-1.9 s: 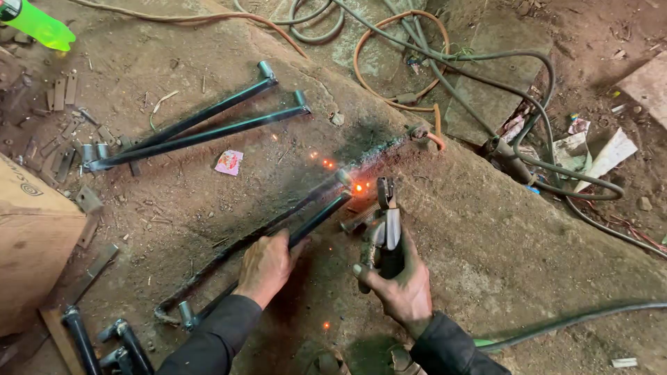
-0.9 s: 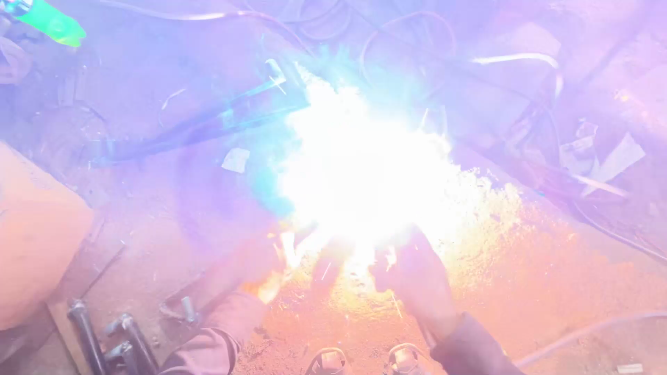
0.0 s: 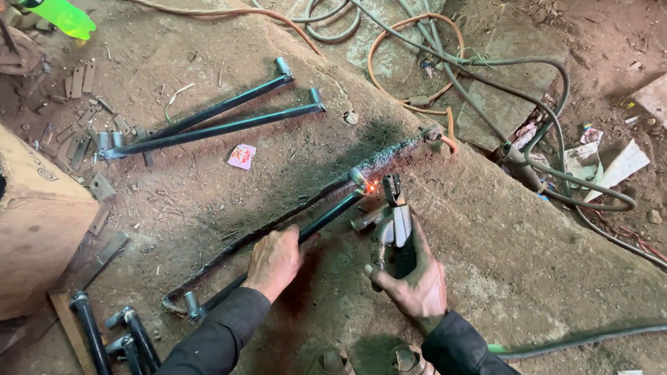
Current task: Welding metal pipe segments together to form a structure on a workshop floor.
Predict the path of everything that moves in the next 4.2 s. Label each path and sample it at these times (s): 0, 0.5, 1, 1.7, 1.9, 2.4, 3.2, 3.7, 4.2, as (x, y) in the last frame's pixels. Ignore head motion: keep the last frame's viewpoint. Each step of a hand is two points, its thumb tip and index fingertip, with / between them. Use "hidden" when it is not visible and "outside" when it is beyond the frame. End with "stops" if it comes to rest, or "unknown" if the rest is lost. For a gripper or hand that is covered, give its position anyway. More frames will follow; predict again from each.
dark metal pipe with short end sleeves: (281, 252) (281, 250) (277, 253) (276, 251) (275, 251) (262, 240) (251, 166) stops
welding electrode holder: (397, 228) (394, 227) (405, 228) (391, 229) (390, 228) (418, 219) (415, 225) (375, 219) (373, 213)
left hand: (312, 235)/(294, 243) (307, 236)/(295, 239) (311, 235)/(291, 238) (305, 234)/(290, 242) (309, 235)/(290, 241) (289, 231)/(275, 235) (271, 178)/(254, 173) (265, 176)/(250, 177) (266, 176)/(251, 175)
right hand: (371, 268)/(418, 215) (370, 266)/(416, 216) (380, 264)/(416, 218) (368, 269)/(410, 219) (370, 268)/(410, 219) (392, 260)/(438, 213) (395, 265)/(430, 216) (356, 261)/(399, 210) (353, 255)/(396, 203)

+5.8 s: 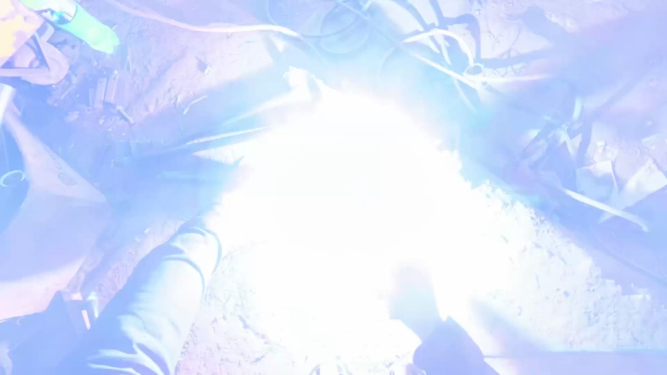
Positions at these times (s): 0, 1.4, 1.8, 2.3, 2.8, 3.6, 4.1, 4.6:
dark metal pipe with short end sleeves: hidden (252, 183) (257, 184) (256, 183) (256, 183) (256, 183) (258, 183) (266, 183)
welding electrode holder: hidden (380, 246) (395, 228) (382, 232) (382, 232) (382, 232) (401, 229) (422, 238)
left hand: (278, 191)/(264, 191) (278, 194)/(264, 186) (276, 190)/(261, 189) (275, 190)/(261, 190) (279, 191)/(265, 187) (274, 192)/(266, 188) (278, 194)/(267, 187) (279, 197)/(267, 177)
right hand: (369, 273)/(396, 235) (357, 271)/(380, 225) (370, 269)/(408, 219) (362, 274)/(405, 220) (361, 272)/(386, 218) (361, 269)/(394, 217) (381, 268)/(416, 218) (401, 276)/(445, 232)

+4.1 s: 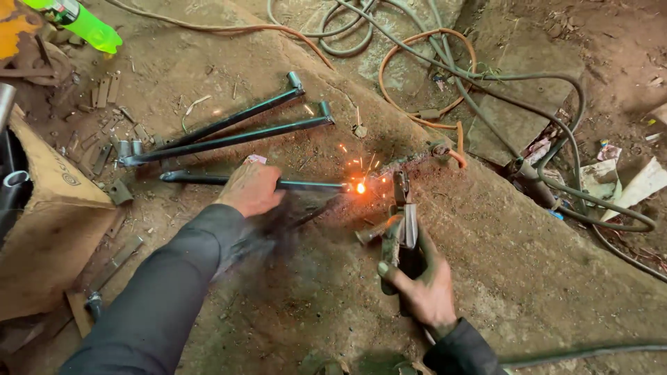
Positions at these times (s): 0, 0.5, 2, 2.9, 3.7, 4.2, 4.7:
welding electrode holder: (403, 230) (424, 239) (376, 239) (375, 240) (379, 235) (388, 233) (377, 234)
right hand: (383, 268)/(418, 219) (403, 277)/(447, 233) (347, 281)/(399, 230) (345, 276)/(388, 223) (351, 275)/(404, 228) (360, 268)/(413, 224) (354, 274)/(405, 225)

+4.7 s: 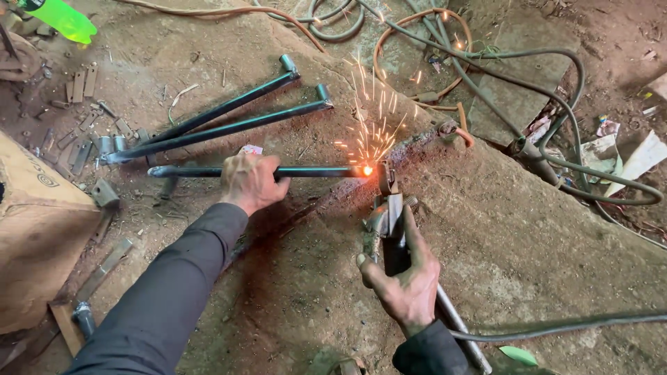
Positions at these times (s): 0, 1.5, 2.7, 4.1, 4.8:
welding electrode holder: (390, 219) (400, 217) (407, 214) hidden (398, 221)
right hand: (368, 261)/(417, 209) (388, 245)/(418, 203) (392, 242)/(423, 200) (373, 251)/(400, 217) (378, 247)/(424, 199)

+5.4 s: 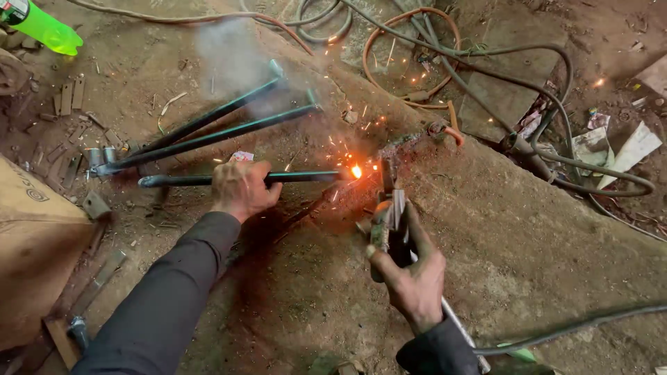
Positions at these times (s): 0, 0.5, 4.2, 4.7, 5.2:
dark metal pipe with short end sleeves: (250, 178) (251, 178) (272, 184) stops
welding electrode holder: (391, 220) (383, 223) (521, 211) (491, 221) (452, 225)
thin welding rod: hidden hidden (182, 223) (248, 241) (286, 251)
left hand: (279, 182)/(264, 180) (277, 181)/(261, 182) (209, 292)/(188, 264) unknown
right hand: (376, 248)/(423, 205) (369, 258)/(405, 207) (538, 240)/(513, 209) (507, 229)/(489, 202) (454, 244)/(450, 213)

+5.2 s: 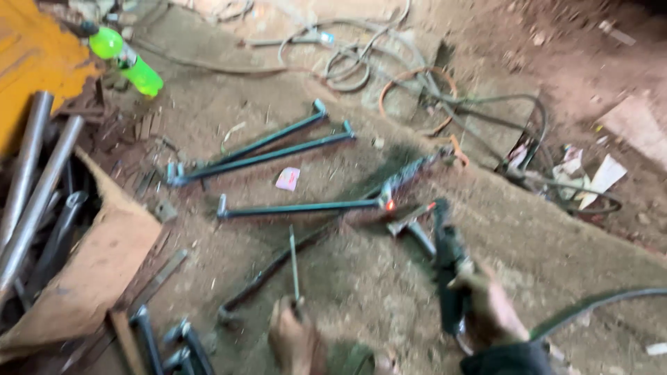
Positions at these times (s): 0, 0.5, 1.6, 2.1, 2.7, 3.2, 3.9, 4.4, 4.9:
welding electrode holder: (450, 266) (407, 225) (582, 207) (482, 263) (475, 262) (469, 265) (469, 262) (561, 277) (663, 294)
thin welding rod: (297, 292) (359, 283) (334, 257) (338, 253) (342, 257) (339, 258) (345, 259) (460, 203) (561, 154)
left hand: (303, 299)/(299, 304) (351, 244)/(368, 247) (346, 256)/(338, 246) (360, 253)/(347, 249) (365, 257)/(350, 252) (370, 255)/(354, 252) (373, 256)/(359, 255) (311, 220)/(301, 205) (315, 208)/(309, 203)
right hand: (453, 281)/(448, 256) (410, 252)/(420, 211) (602, 248)/(579, 187) (490, 294)/(477, 255) (481, 292)/(480, 248) (481, 298)/(475, 251) (484, 302)/(480, 251) unknown

